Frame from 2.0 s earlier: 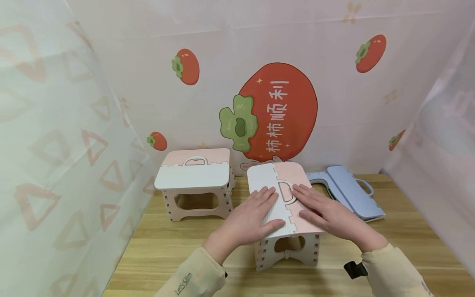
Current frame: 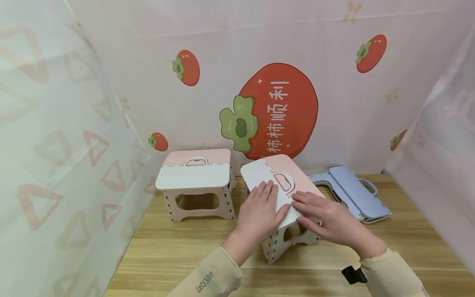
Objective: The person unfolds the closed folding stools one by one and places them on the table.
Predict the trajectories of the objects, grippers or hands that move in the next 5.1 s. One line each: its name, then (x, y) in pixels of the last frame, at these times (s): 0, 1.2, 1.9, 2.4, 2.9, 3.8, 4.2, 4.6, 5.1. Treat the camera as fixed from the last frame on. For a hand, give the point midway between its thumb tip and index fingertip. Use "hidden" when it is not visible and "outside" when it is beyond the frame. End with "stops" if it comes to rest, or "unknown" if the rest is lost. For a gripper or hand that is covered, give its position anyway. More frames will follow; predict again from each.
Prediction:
pink and white folding stool: (282, 202) (275, 200) (274, 200) (274, 200) (272, 200) (264, 201) (263, 199) stops
left hand: (279, 195) (273, 194) (262, 195) (258, 198) (255, 203) (253, 206) (255, 202) (256, 198) (259, 204)
right hand: (291, 213) (279, 221) (280, 220) (281, 218) (282, 212) (282, 213) (283, 208) (276, 205) (282, 207)

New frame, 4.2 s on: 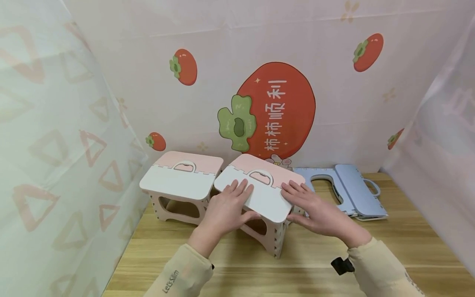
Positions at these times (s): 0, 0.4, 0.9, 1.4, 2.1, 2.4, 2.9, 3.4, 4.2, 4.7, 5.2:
pink and white folding stool: (260, 198) (258, 195) (258, 199) (258, 200) (253, 194) (253, 191) (252, 188) (252, 184) stops
left hand: (252, 201) (254, 197) (257, 203) (257, 205) (252, 197) (250, 194) (247, 190) (244, 186) stops
right hand: (281, 207) (274, 204) (280, 206) (283, 204) (278, 197) (278, 195) (277, 191) (277, 185) (276, 183) (281, 184) (313, 189)

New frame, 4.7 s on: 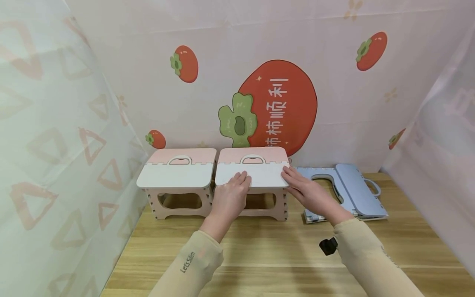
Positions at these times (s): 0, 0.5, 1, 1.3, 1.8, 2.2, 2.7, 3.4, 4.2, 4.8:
blue folding stool: (341, 192) (341, 192) (341, 192) (341, 192) (341, 193) (342, 196) (341, 201) (341, 204) stops
left hand: (245, 183) (246, 184) (248, 189) (249, 190) (255, 193) (272, 207) (292, 231) (304, 235) (314, 229) (313, 233)
right hand: (282, 183) (314, 189) (341, 201) (349, 208) (350, 210) (351, 218) (352, 223) (353, 225) (354, 232) (352, 225)

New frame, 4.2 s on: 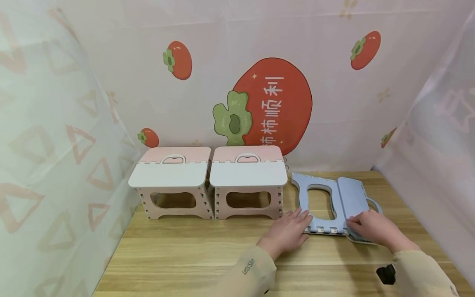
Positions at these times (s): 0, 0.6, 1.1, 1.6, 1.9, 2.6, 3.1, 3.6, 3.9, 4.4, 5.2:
right hand: (348, 230) (346, 223) (354, 218) (363, 213) (375, 210) unknown

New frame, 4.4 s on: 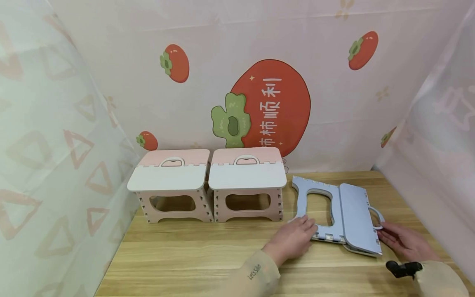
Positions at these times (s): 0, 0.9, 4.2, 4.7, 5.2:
blue folding stool: (336, 212) (334, 212) (332, 199) stops
left hand: (312, 237) (314, 234) (310, 230) stops

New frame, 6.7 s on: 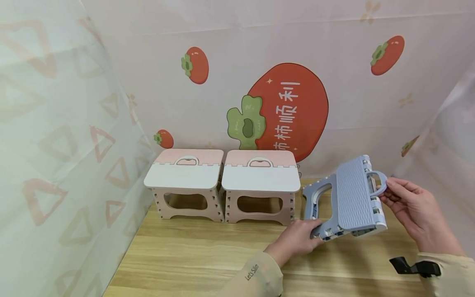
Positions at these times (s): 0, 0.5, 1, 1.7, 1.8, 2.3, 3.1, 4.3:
left hand: (323, 234) (323, 234) (323, 234) (323, 234) (323, 234) (322, 234) (327, 238) (329, 242)
right hand: (385, 183) (381, 180) (377, 177) (372, 176) (372, 176) (370, 175) (367, 175) (354, 174)

